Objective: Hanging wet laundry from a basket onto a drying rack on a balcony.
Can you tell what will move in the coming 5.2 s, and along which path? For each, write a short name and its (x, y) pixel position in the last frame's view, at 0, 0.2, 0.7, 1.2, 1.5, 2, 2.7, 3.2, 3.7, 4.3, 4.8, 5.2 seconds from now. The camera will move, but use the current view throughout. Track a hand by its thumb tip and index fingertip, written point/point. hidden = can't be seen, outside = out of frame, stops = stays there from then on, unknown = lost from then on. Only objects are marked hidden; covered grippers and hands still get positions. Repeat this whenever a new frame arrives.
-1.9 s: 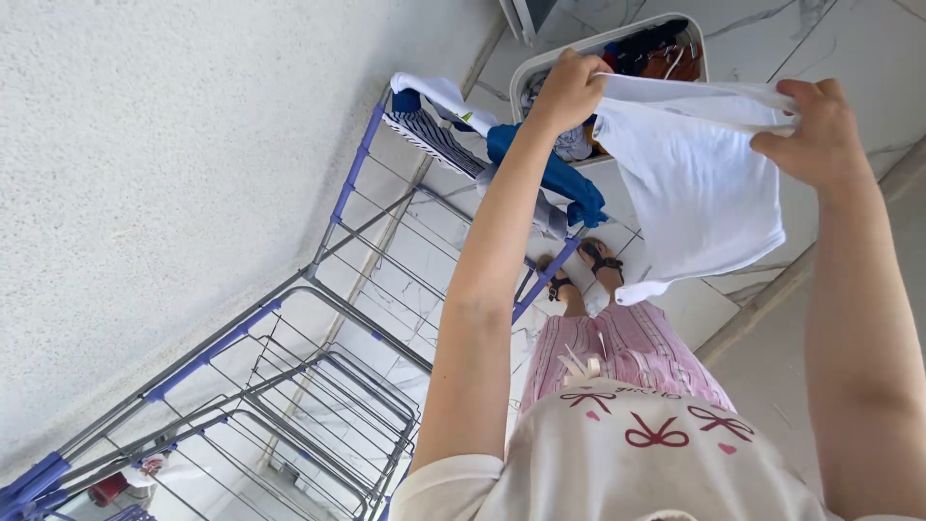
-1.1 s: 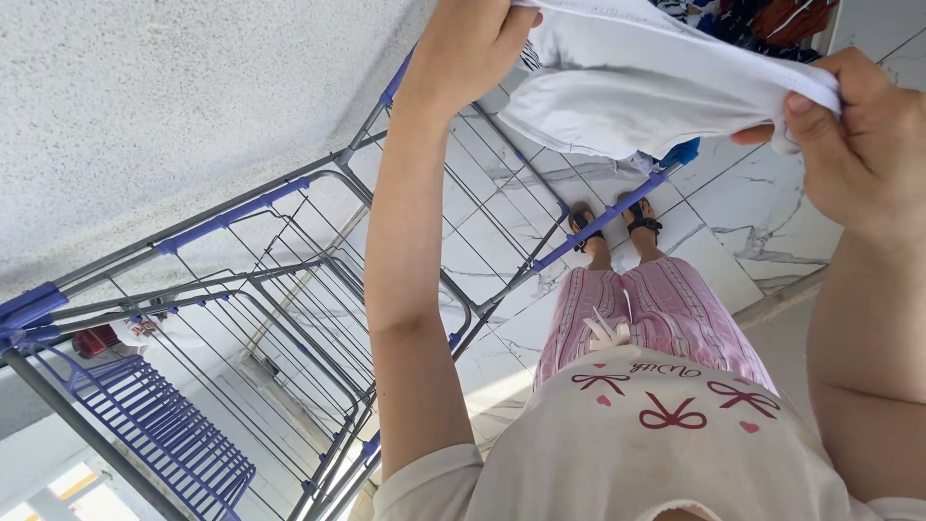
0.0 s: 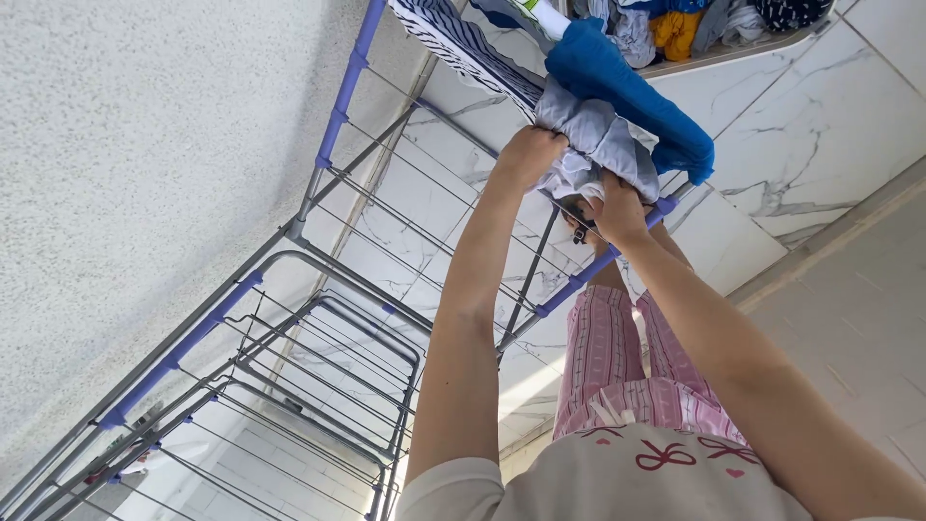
plain white small garment: (576, 174) (585, 175) (554, 205) (561, 171) (501, 202) stops
black patterned child's pants: outside outside outside outside outside outside (630, 34) (774, 196) (738, 126) (723, 127) (557, 104) (427, 131)
left hand: (551, 148)/(556, 145) (542, 148)/(554, 142) (480, 211)/(486, 201) (546, 199)/(533, 198) (594, 125)/(593, 114) (619, 87)/(613, 68) (649, 83)/(638, 52) (738, 227)/(748, 187) (619, 109)/(621, 65) (577, 97)/(598, 85) (417, 136)/(426, 118) (329, 88)/(325, 93)
right hand: (594, 194)/(604, 171) (623, 203)/(615, 185) (576, 262)/(567, 246) (558, 231)/(566, 239) (670, 71)/(667, 71) (642, 27)/(656, 17) (744, 110)/(747, 55) (806, 196)/(817, 172) outside outside/(890, 83) (699, 187)/(661, 174) (507, 169)/(480, 162)

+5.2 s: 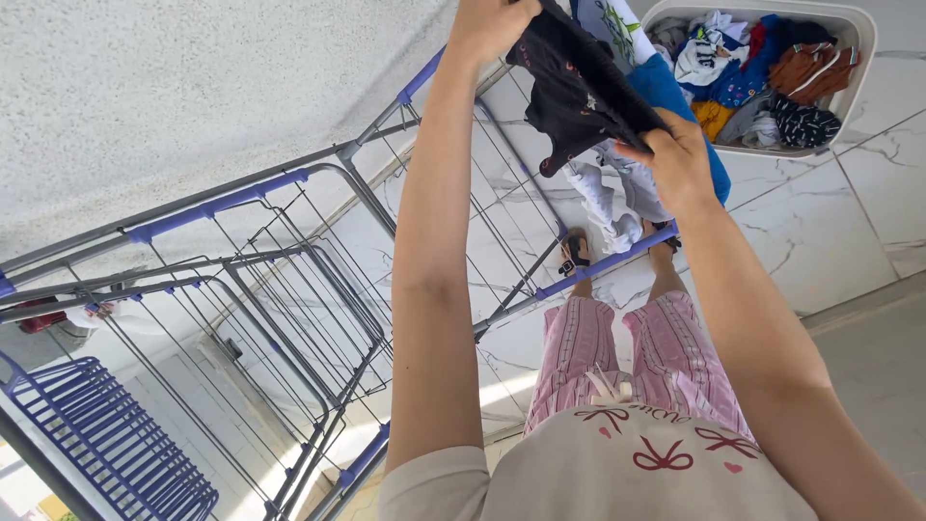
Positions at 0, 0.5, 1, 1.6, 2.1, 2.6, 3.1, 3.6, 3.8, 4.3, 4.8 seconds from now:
black patterned child's pants: (579, 87) (571, 112) (620, 143) stops
white T-shirt with bear print: (702, 58) (702, 58) (702, 58) (702, 58) (667, 107) (762, 45) (907, 85) (846, 153) (764, 181) (751, 236) (893, 167)
left hand: (534, 7)/(523, 14) (527, 107)/(528, 93) (528, 138)/(533, 94) (694, 143)/(703, 124) (673, 128)/(676, 111) (730, 81)/(726, 53) (820, 37)/(818, 40) (806, 226)/(809, 203) (777, 186)/(787, 185) (788, 242)/(751, 241) (738, 109)/(749, 72)
right hand: (649, 133)/(626, 121) (610, 183)/(602, 170) (555, 218)/(567, 193) (699, 162)/(707, 151) (630, 141)/(643, 126) (767, 98)/(783, 71) outside outside (837, 253)/(910, 169) (832, 260)/(807, 210) outside

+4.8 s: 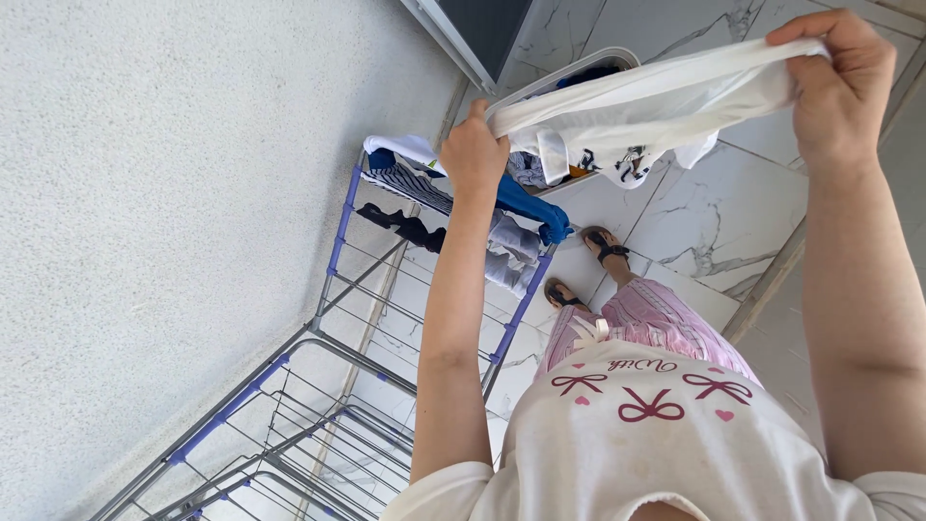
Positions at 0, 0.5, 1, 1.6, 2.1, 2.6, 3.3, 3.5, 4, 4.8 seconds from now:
white T-shirt with bear print: (644, 109) (628, 105) (660, 8) (619, 155) (457, 170) (416, 284) (479, 227) (483, 229) (445, 248) (438, 254)
rust-brown drawstring shorts: (616, 74) (616, 74) (616, 74) (616, 74) (616, 74) (616, 74) (616, 74) (616, 74) (616, 74) (595, 111)
left hand: (511, 134)/(499, 107) (490, 114)/(484, 102) (532, 94)/(559, 66) (444, 154)/(468, 129) (241, 223)/(254, 234) (337, 268)/(342, 248) (471, 224)/(442, 192) (479, 239)/(456, 212) (482, 244)/(466, 227) (559, 169)/(544, 149)
right hand: (795, 70)/(770, 59) (812, 66)/(817, 64) (797, 93)/(779, 53) (799, 147)/(761, 158) (577, 187)/(543, 185) (535, 308)/(523, 309) (535, 272)/(544, 258) (521, 266)/(538, 261) (513, 282)/(516, 270) (600, 136)/(607, 121)

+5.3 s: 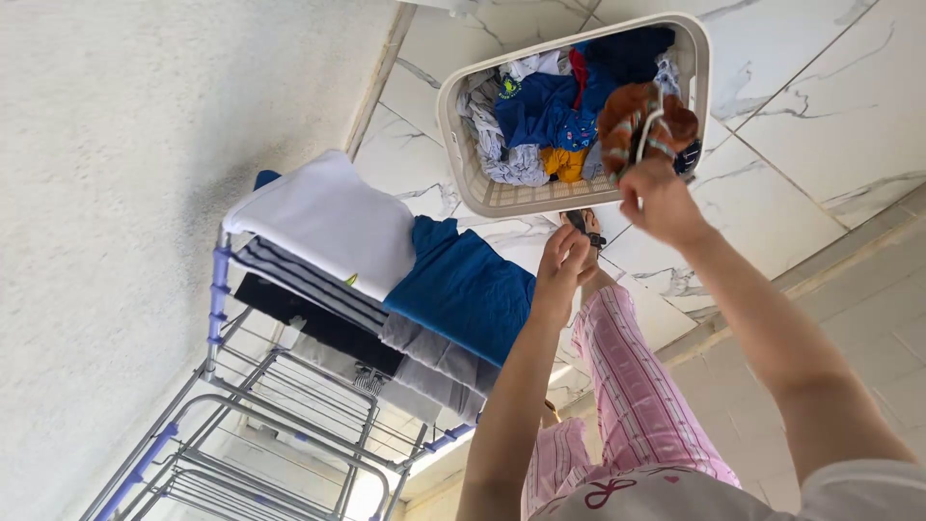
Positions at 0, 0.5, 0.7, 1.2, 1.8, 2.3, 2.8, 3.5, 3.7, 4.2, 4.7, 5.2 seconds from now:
rust-brown drawstring shorts: (645, 127) (601, 448) (637, 471) outside (741, 505) outside outside (334, 302) (325, 347) (327, 351) (317, 304) (317, 304)
left hand: (580, 243)/(568, 227) (614, 417)/(576, 351) (540, 436)/(517, 413) outside (646, 386)/(628, 361) outside (75, 502)/(86, 480) (314, 312)/(320, 293) (281, 321)/(289, 302) (321, 377)/(307, 349) (315, 338)/(313, 338) (600, 300)/(593, 275)
right hand: (625, 203)/(628, 192) (668, 381)/(644, 363) (811, 419)/(811, 406) unknown

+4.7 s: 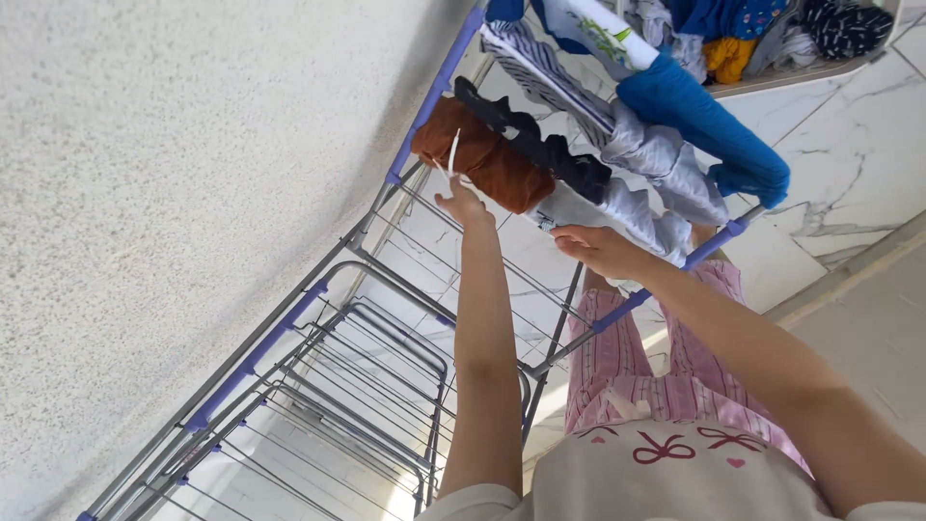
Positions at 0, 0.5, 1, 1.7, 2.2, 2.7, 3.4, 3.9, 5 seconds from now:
blue space-print T-shirt: (750, 17) (750, 17) (734, 19) outside outside outside outside outside (858, 177)
left hand: (456, 176)/(442, 191) (792, 113)/(787, 89) (758, 96)/(760, 76) (891, 30)/(861, 8) outside (911, 152)/(865, 149) outside (774, 84)/(794, 39) (730, 108)/(763, 82)
right hand: (563, 245)/(554, 231) (791, 121)/(805, 111) (669, 81)/(677, 60) outside outside unknown

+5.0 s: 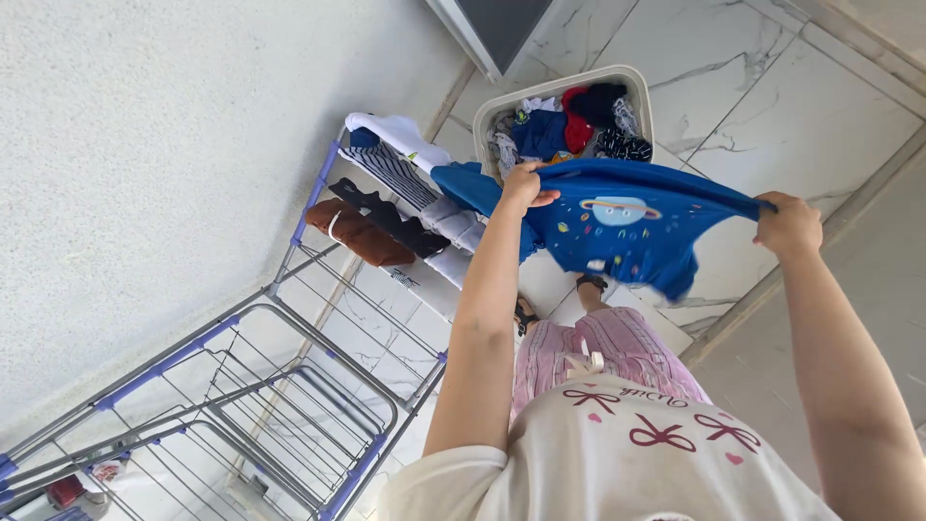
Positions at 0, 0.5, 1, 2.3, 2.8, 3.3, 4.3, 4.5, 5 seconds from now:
blue space-print T-shirt: (629, 220) (499, 178) (360, 248) (431, 299) (412, 289) stops
red small garment: (576, 119) (576, 119) (576, 119) (576, 119) (576, 119) (576, 119) (563, 191) (546, 155) (610, 199)
left hand: (533, 173)/(553, 154) (336, 200)/(349, 176) (191, 253)/(204, 239) (375, 306)/(364, 289) (462, 264)/(434, 244) (576, 184)/(578, 166) (506, 147)/(544, 133) (546, 173)/(558, 157) (550, 202)/(551, 198)
right hand: (766, 206)/(747, 195) (689, 220)/(677, 222) (503, 249)/(507, 259) (457, 363)/(471, 336) (532, 286)/(524, 280) (595, 175)/(606, 162) (615, 205)/(594, 208) (607, 178)/(593, 165) (647, 198)/(643, 185)

